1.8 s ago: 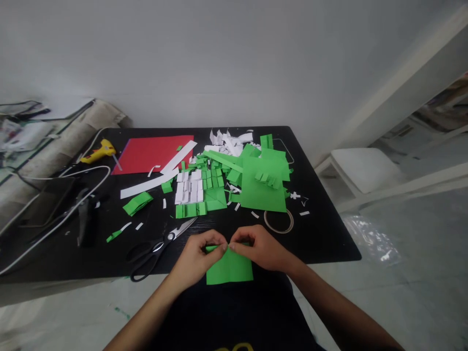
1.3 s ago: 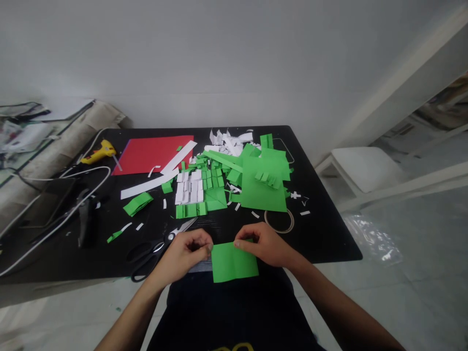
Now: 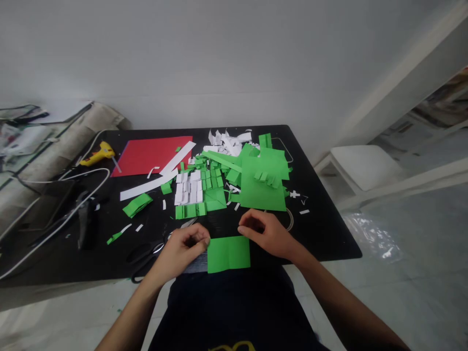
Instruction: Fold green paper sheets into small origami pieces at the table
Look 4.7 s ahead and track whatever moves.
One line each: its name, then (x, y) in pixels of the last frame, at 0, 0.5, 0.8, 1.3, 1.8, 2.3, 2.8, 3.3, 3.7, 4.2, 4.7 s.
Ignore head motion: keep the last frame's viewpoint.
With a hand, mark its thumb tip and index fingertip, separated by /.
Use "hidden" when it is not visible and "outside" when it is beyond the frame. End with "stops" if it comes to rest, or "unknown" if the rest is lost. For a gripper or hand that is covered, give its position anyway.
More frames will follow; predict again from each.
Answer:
small folded green paper sheet: (229, 253) (228, 238) (229, 237) (228, 236) (226, 232) (227, 230) (225, 231) (225, 234) (224, 237) (225, 230) (228, 231)
left hand: (209, 238)/(207, 245) (207, 234)/(211, 217) (210, 247)/(216, 222) (217, 247)/(219, 228) (213, 235)/(216, 231) (221, 246)/(218, 222) (212, 230)/(212, 237) (214, 225)/(209, 234) (213, 223)/(206, 237) (214, 225)/(212, 231) (217, 237)/(215, 219)
right hand: (237, 231)/(239, 230) (234, 230)/(236, 228) (236, 226)/(233, 223) (232, 229)/(227, 222) (230, 249)/(229, 228) (230, 237)/(229, 225) (230, 235)/(229, 231) (232, 225)/(232, 231) (231, 225)/(234, 221) (232, 226)/(234, 216) (234, 231)/(232, 216)

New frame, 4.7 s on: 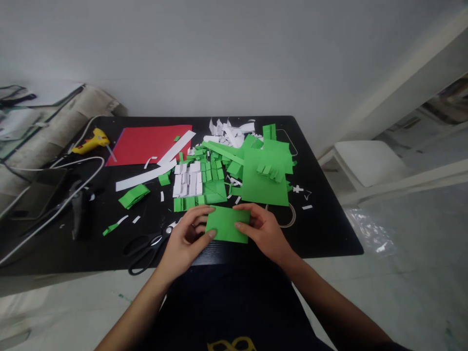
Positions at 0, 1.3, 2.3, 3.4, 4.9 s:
small folded green paper sheet: (227, 225) (225, 242) (225, 233) (217, 245) (224, 225)
left hand: (216, 231)/(215, 212) (206, 229)/(222, 218) (210, 219)/(215, 211) (220, 225)/(224, 218) (210, 226)/(214, 225)
right hand: (234, 224)/(232, 209) (226, 226)/(220, 220) (233, 222)/(229, 203) (224, 228)/(213, 220) (234, 214)/(232, 208)

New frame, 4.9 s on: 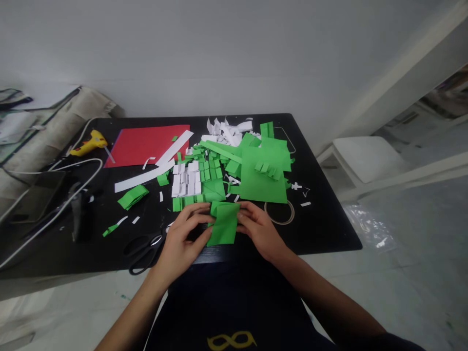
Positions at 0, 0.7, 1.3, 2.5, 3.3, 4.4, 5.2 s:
small folded green paper sheet: (223, 223) (221, 226) (221, 236) (224, 219) (224, 214) (218, 240) (222, 238)
left hand: (209, 225)/(214, 224) (212, 219)/(215, 223) (213, 214)/(216, 207) (217, 227)/(215, 219) (213, 220)/(214, 219) (208, 214)/(207, 223) (210, 222)/(211, 227)
right hand: (233, 213)/(231, 207) (230, 218)/(231, 211) (227, 229)/(229, 222) (225, 230)/(227, 216) (229, 220)/(231, 218) (234, 231)/(239, 236) (238, 224)/(240, 226)

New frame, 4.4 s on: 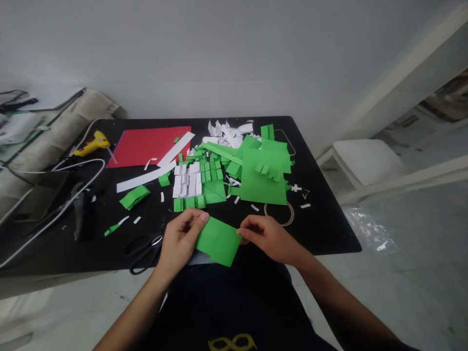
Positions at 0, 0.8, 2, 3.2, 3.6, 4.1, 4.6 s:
small folded green paper sheet: (218, 241) (222, 239) (226, 235) (231, 239) (230, 239) (228, 242) (228, 233)
left hand: (209, 215)/(207, 223) (210, 223)/(212, 228) (208, 221)/(209, 221) (212, 225)/(210, 226) (209, 225)/(208, 228) (208, 219)/(209, 225) (221, 225)/(218, 233)
right hand: (234, 232)/(239, 237) (238, 225)/(241, 227) (230, 221)/(234, 220) (235, 216)/(233, 221) (235, 217)/(233, 223) (234, 215)/(235, 226) (239, 210)/(240, 219)

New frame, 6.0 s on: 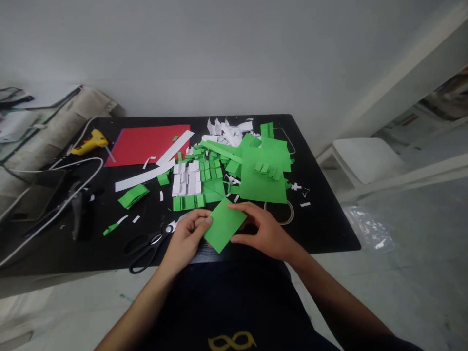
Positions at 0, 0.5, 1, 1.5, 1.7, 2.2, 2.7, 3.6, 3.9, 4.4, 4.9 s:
small folded green paper sheet: (224, 224) (223, 225) (220, 226) (224, 229) (222, 228) (220, 225) (214, 224) (227, 233) (227, 238) (221, 242) (221, 245)
left hand: (215, 218)/(214, 220) (222, 228)/(216, 209) (217, 220)/(215, 213) (221, 223)/(214, 215) (216, 223)/(211, 215) (213, 221)/(212, 213) (207, 218)/(206, 212) (217, 225)/(219, 226) (218, 228)/(219, 227) (217, 222)/(217, 221) (221, 227)/(217, 229)
right hand: (230, 241)/(226, 207) (234, 235)/(225, 209) (235, 236)/(224, 210) (226, 233)/(220, 215) (222, 237)/(220, 215) (231, 230)/(223, 215) (235, 227)/(228, 220) (225, 227)/(223, 222) (225, 228)/(227, 228) (234, 256)/(224, 224) (239, 263)/(226, 225)

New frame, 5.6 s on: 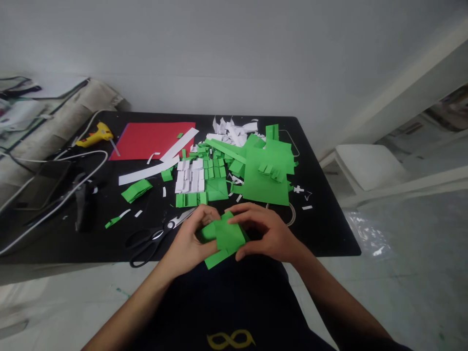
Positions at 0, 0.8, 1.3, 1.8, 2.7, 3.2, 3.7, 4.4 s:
small folded green paper sheet: (223, 239) (225, 217) (225, 225) (224, 228) (224, 237) (223, 238) (222, 240) (223, 235)
left hand: (223, 237)/(218, 223) (218, 217)/(217, 207) (218, 222)/(225, 211) (220, 219)/(220, 217) (220, 223)/(230, 218) (225, 224)/(229, 224) (222, 222)/(232, 221) (225, 231)/(236, 225)
right hand: (234, 264)/(227, 225) (232, 228)/(233, 204) (237, 238)/(228, 205) (234, 225)/(227, 210) (235, 232)/(230, 211) (237, 242)/(229, 207) stops

